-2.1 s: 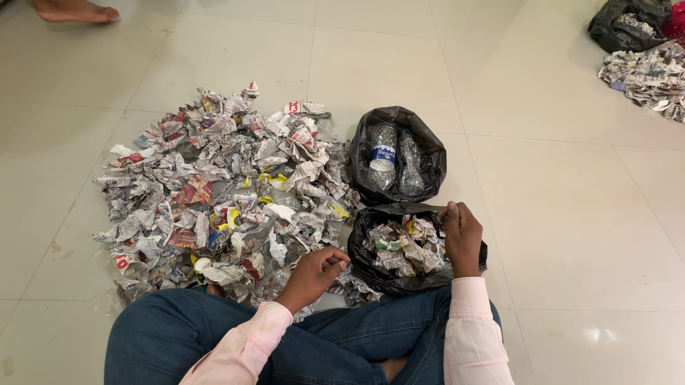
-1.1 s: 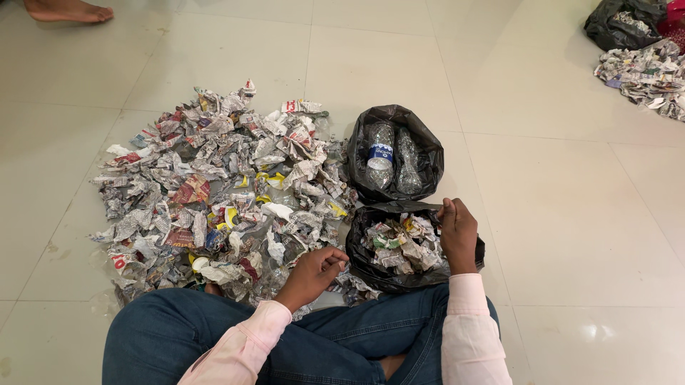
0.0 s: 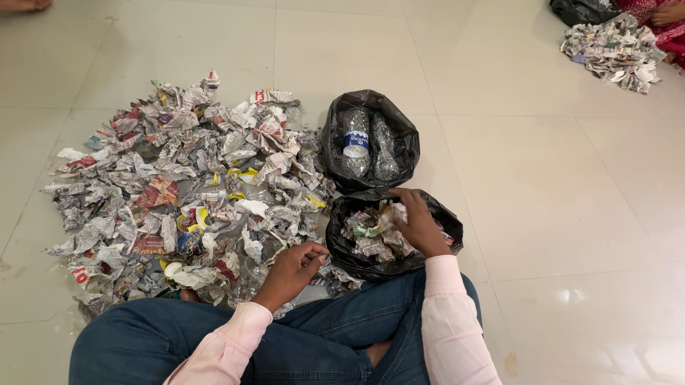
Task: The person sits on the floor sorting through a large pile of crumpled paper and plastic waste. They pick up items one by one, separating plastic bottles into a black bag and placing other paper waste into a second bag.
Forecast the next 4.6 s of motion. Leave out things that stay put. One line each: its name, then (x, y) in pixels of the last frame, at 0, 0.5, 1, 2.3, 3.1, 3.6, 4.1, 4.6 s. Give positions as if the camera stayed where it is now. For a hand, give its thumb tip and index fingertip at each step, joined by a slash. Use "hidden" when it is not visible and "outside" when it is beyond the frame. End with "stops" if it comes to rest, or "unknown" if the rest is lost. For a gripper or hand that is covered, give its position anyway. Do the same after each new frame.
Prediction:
left hand: (322, 261)/(326, 254) (322, 260)/(325, 254) (324, 261)/(326, 257) (321, 260)/(325, 253) (320, 261)/(324, 254) (308, 248)/(311, 240) (279, 229)/(284, 222) (217, 207)/(222, 201)
right hand: (393, 218)/(393, 193) (391, 228)/(388, 217) (386, 220)/(393, 208) (385, 218)/(387, 200) (381, 222)/(394, 198) (400, 207)/(400, 204) (382, 222)/(380, 218) (378, 214)/(386, 215)

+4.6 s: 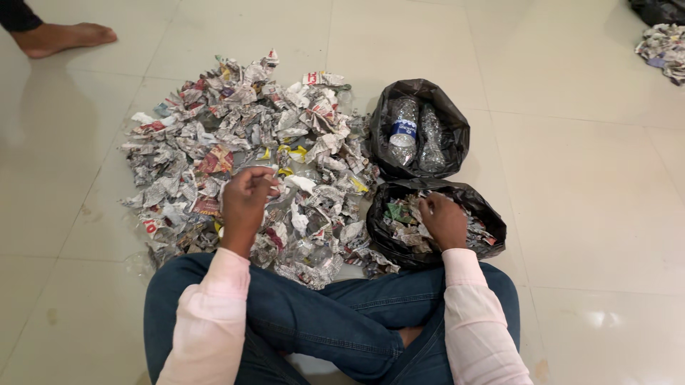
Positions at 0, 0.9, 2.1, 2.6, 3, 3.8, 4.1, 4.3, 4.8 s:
crushed clear plastic cup: hidden hidden hidden (289, 221) (348, 200) (343, 199) (341, 199) (344, 195) (405, 166)
left hand: (269, 177)/(273, 172) (265, 171)/(264, 168) (305, 203)/(306, 201) (300, 221)/(298, 215) (329, 213)/(328, 206) (339, 215)/(329, 209) (341, 216)/(327, 196) (344, 218)/(328, 185) (333, 203)/(319, 181)
right hand: (420, 201)/(427, 203) (427, 192)/(437, 206) (415, 182)/(420, 196) (403, 191)/(410, 201) (366, 204)/(354, 192) (352, 214)/(350, 198) (351, 217)/(349, 200) (355, 214)/(354, 198) (409, 186)/(419, 171)

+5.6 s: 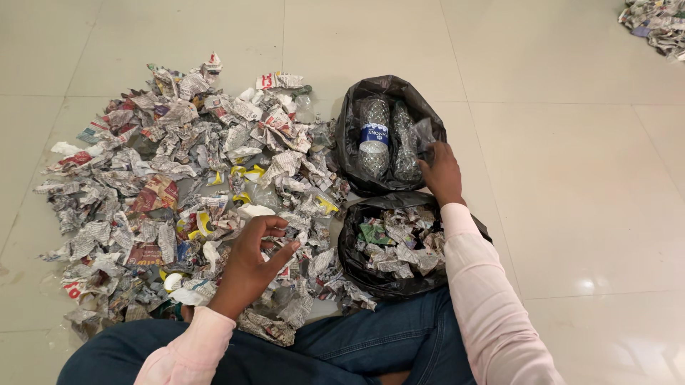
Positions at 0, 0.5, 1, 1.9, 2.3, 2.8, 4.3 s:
clear plastic cup: hidden hidden hidden hidden hidden (287, 228) (318, 255)
left hand: (296, 246)/(283, 225) (293, 247)/(282, 226) (290, 247)/(281, 228) (257, 216)/(254, 205) (277, 247)/(296, 235) (277, 221)/(270, 218) (328, 287)/(323, 233)
right hand: (419, 162)/(429, 149) (435, 160)/(438, 154) (425, 154)/(426, 146) (351, 235)/(351, 231) (347, 241)/(348, 237) (352, 235)/(352, 231) (337, 242)/(336, 234)

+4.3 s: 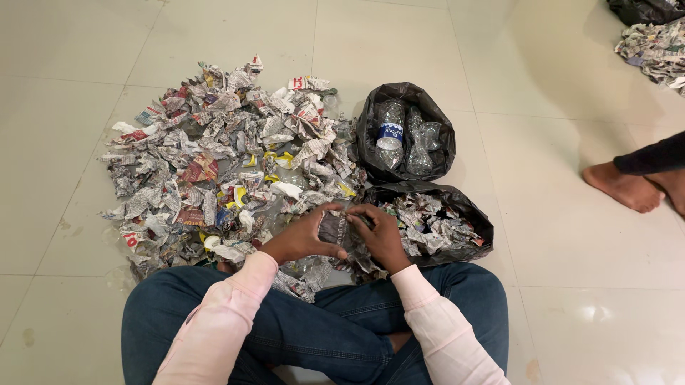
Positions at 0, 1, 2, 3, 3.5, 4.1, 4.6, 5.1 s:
crumpled grey newspaper piece: hidden hidden hidden hidden hidden (450, 225) (477, 192) (488, 198)
left hand: (343, 254)/(339, 210) (328, 216)/(328, 208) stops
right hand: (351, 219)/(350, 212) (324, 238)/(335, 199) (464, 177)/(455, 188) (502, 183)/(488, 191) (468, 200)/(462, 198) (453, 230)/(444, 219) (483, 204)/(483, 185) (495, 197)/(492, 193)

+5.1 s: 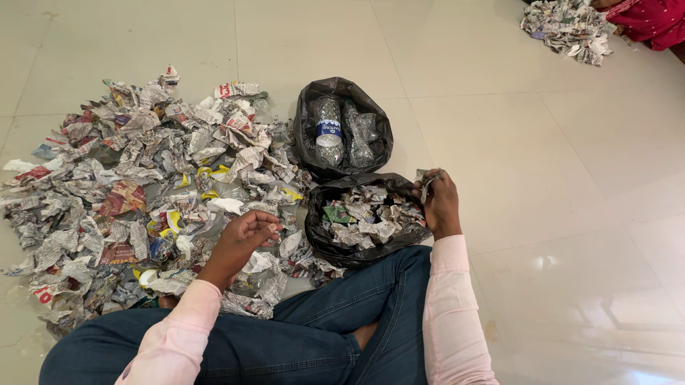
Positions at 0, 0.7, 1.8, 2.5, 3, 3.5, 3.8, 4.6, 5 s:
crumpled brownish newspaper piece: hidden hidden (395, 199) (382, 188) (299, 223) (288, 229) hidden hidden hidden
bunch of newspaper scraps: (319, 271) (319, 271) (319, 271) (319, 271) (319, 271) (319, 271) (319, 271) (312, 261) (264, 233)
left hand: (273, 227)/(277, 222) (272, 228)/(276, 223) (274, 228)/(279, 223) (276, 232)/(280, 225) (286, 227)/(283, 213) (295, 240)/(297, 230) (283, 233)/(288, 224) (328, 286)/(330, 275) (285, 267)/(288, 260)
right hand: (434, 179)/(430, 176) (441, 168)/(435, 164) (401, 198)/(399, 186) (400, 190)/(404, 188) (309, 238)/(310, 227) (303, 233)/(284, 215) (408, 188)/(405, 197) (365, 210)/(360, 206) (371, 208)/(370, 203)

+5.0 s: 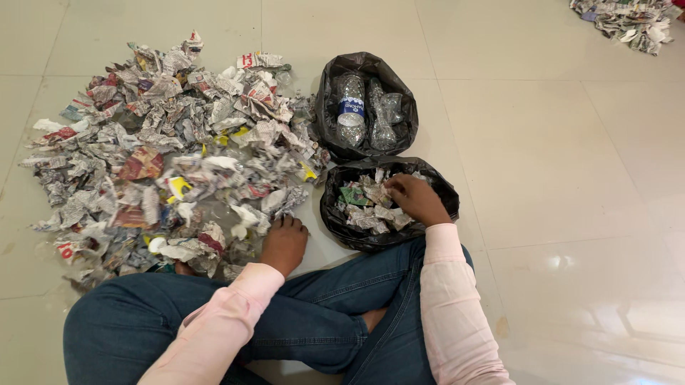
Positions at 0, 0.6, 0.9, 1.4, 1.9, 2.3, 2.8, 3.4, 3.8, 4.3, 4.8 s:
black bag of paper scraps: (389, 203) (384, 201) (384, 199) (382, 197) (380, 197) (379, 199) (383, 197) (381, 194) (385, 187) (386, 190) (391, 188)
left hand: (299, 243)/(303, 236) (340, 236)/(351, 224) (336, 229)/(343, 221) (338, 236)/(338, 225) (339, 233)/(344, 229) (335, 220)/(335, 217) (337, 192)/(335, 179) (327, 200)/(327, 160) (324, 188)/(322, 165) (351, 228)/(352, 220) (353, 214)/(345, 203)
right hand: (390, 190)/(389, 185) (427, 180)/(422, 171) (421, 176)/(421, 156) (424, 176)/(428, 152) (403, 228)/(399, 222) (418, 229)/(416, 227) (403, 176)/(397, 169) (426, 199)/(442, 173) (446, 183)/(453, 172) (436, 193)/(449, 181) (452, 192)/(464, 187)

